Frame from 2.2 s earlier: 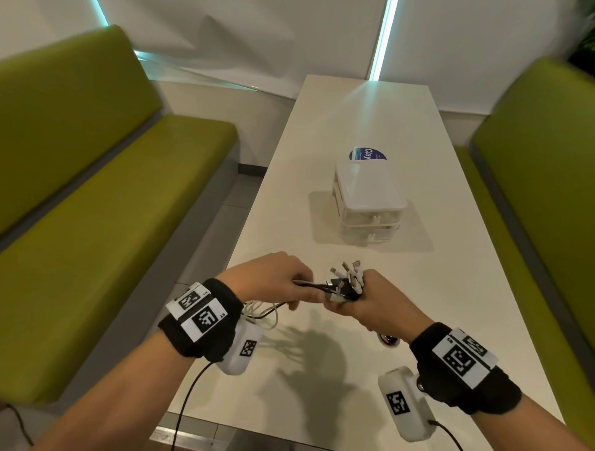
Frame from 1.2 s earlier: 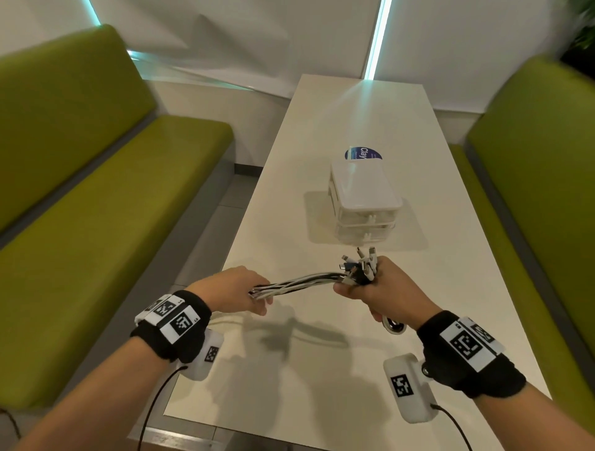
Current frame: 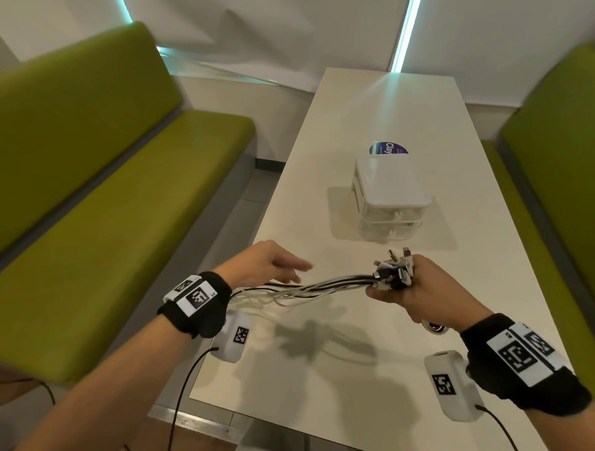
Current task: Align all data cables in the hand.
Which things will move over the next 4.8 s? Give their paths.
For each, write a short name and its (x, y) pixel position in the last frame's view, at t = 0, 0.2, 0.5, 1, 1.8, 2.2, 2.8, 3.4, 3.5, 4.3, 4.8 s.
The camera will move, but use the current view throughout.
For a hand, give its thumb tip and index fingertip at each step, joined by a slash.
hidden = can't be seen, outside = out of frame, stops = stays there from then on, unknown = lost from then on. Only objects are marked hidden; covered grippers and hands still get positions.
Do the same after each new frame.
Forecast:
bundle of black and white data cables: (351, 283) (348, 281) (358, 274) (350, 279) (341, 292) (343, 289) (370, 286) (339, 282) (339, 283) (382, 271) (391, 252)
left hand: (292, 279)/(309, 272) (274, 249)/(293, 250) (285, 315)/(284, 297) (272, 254)/(276, 263) (178, 278)/(200, 266) (249, 265)/(249, 255) (338, 278)/(348, 276) (163, 292)/(157, 287) (161, 313)/(152, 304) (371, 291)/(358, 296) (349, 252)/(320, 276)
right hand: (367, 290)/(386, 294) (372, 285)/(391, 291) (372, 280)/(400, 291) (386, 284)/(414, 295) (390, 297)/(414, 305) (386, 291)/(410, 300) (381, 292)/(405, 302) (381, 282)/(405, 293) (380, 282)/(405, 294) (368, 288)/(383, 295) (366, 259)/(374, 273)

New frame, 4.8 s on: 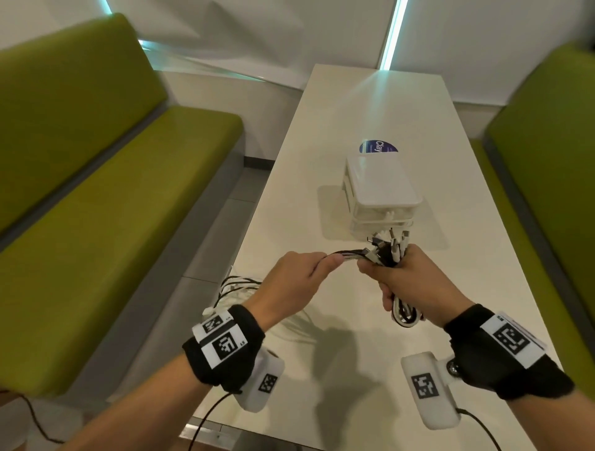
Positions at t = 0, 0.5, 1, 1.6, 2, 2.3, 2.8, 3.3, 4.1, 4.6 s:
bundle of black and white data cables: (384, 254) (380, 250) (387, 266) (393, 260) (393, 270) (399, 266) (397, 271) (390, 279) (362, 302) (370, 317)
left hand: (341, 255)/(311, 280) (368, 269)/(357, 284) (348, 301)/(357, 304) (373, 298)/(370, 286) (375, 295)/(351, 309) (368, 326)/(329, 322) (358, 323)/(319, 323) (334, 314)/(311, 323) (332, 296)/(331, 300) (351, 314)/(330, 312)
right hand: (359, 262)/(366, 276) (357, 233)/(362, 259) (347, 272)/(368, 283) (355, 257)/(359, 271) (367, 237)/(376, 261) (374, 233)/(395, 266) (370, 239)/(393, 274) (357, 268)/(392, 281) (329, 323)/(323, 303) (330, 334)/(337, 326)

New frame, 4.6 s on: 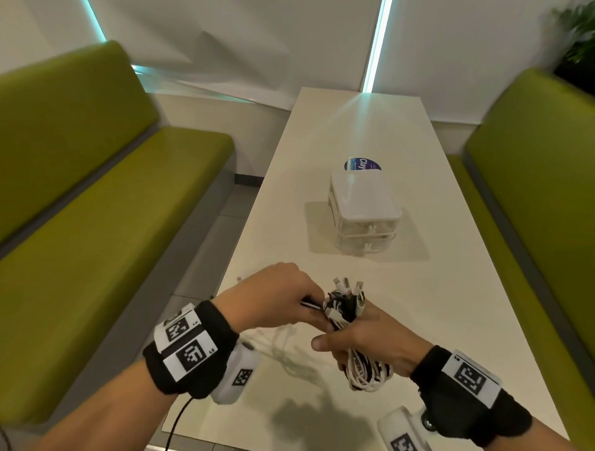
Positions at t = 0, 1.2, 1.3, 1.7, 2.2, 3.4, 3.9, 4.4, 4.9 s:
bundle of black and white data cables: (351, 325) (345, 291) (342, 301) (352, 289) (366, 264) (364, 267) (366, 274) (377, 265) (362, 284)
left hand: (334, 324)/(314, 322) (327, 301)/(303, 312) (325, 309)/(300, 318) (317, 298)/(293, 310) (335, 266)/(335, 289) (356, 304)/(345, 250) (357, 333)/(354, 335) (316, 326)/(297, 331) (334, 335)/(310, 322)
right hand: (313, 344)/(319, 335) (344, 300)/(346, 294) (346, 306)/(345, 292) (350, 295)/(358, 296) (333, 263)/(342, 272) (335, 264)/(342, 264) (338, 256)/(352, 267) (351, 258)/(366, 266) (342, 292)/(358, 297)

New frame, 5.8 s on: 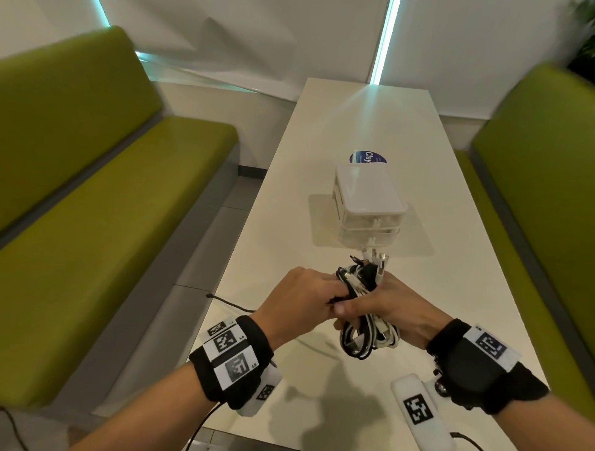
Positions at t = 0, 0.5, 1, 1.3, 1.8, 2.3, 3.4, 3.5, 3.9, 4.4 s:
bundle of black and white data cables: (364, 307) (372, 308) (367, 313) (368, 303) (366, 311) (379, 283) (367, 283) (363, 287) (354, 292) (355, 311)
left hand: (345, 302)/(335, 308) (357, 314)/(318, 303) (352, 333)/(331, 306) (339, 306)/(344, 289) (334, 301)/(340, 286) (309, 274)/(316, 281) (326, 307)/(323, 337) (320, 309)/(307, 341) (307, 277)/(320, 283) (328, 296)/(329, 309)
right hand: (335, 313)/(336, 305) (337, 313)/(342, 315) (331, 325)/(335, 314) (348, 322)/(336, 300) (336, 319)/(338, 313) (355, 278)/(362, 279) (345, 265)/(349, 270) (340, 265)/(347, 272) (328, 285)/(329, 284) (326, 310)/(329, 282)

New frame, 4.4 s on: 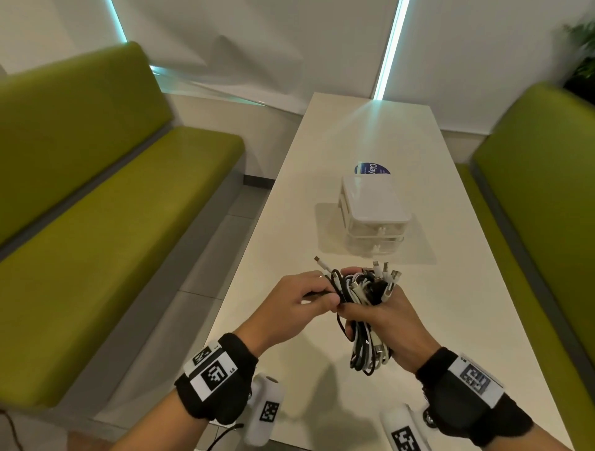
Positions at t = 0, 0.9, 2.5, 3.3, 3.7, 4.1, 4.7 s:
bundle of black and white data cables: (363, 312) (352, 324) (346, 315) (357, 327) (376, 310) (382, 310) (376, 316)
left hand: (338, 297)/(339, 309) (334, 305)/(336, 309) (373, 300)/(351, 280) (372, 298)/(362, 286) (392, 284)/(388, 285) (402, 287)/(391, 281) (395, 289)/(391, 284)
right hand: (336, 310)/(339, 284) (331, 326)/(332, 297) (331, 324)/(342, 279) (353, 351)/(341, 295) (363, 325)/(358, 315) (369, 329)/(363, 325) (365, 337)/(367, 334)

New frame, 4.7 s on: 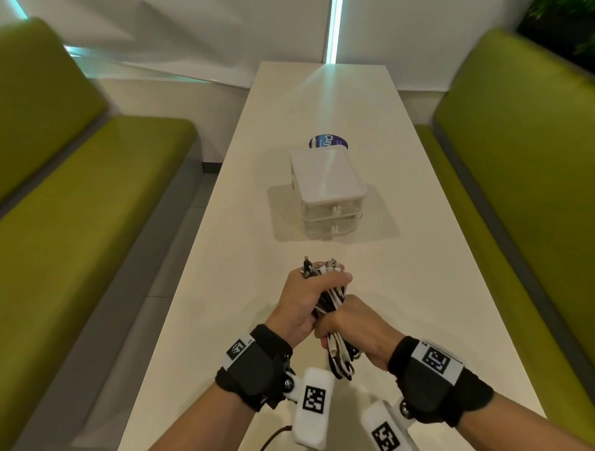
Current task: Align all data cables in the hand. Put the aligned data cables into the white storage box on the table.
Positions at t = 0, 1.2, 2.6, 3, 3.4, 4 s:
bundle of black and white data cables: (331, 312) (354, 264) (316, 277) (311, 312) (315, 329) (323, 387)
white storage box with clear drawers: (327, 188) (327, 188) (321, 205) (322, 223) (318, 239) (323, 267)
left hand: (350, 278)/(345, 272) (371, 252)/(360, 240) (289, 228)/(309, 218) (298, 238)/(306, 233) (299, 252)/(304, 248) (302, 286)/(308, 280)
right hand: (321, 336)/(321, 335) (349, 286)/(350, 283) (334, 286)/(334, 273) (331, 319)/(329, 302) (332, 343)/(331, 325) (341, 407)/(344, 391)

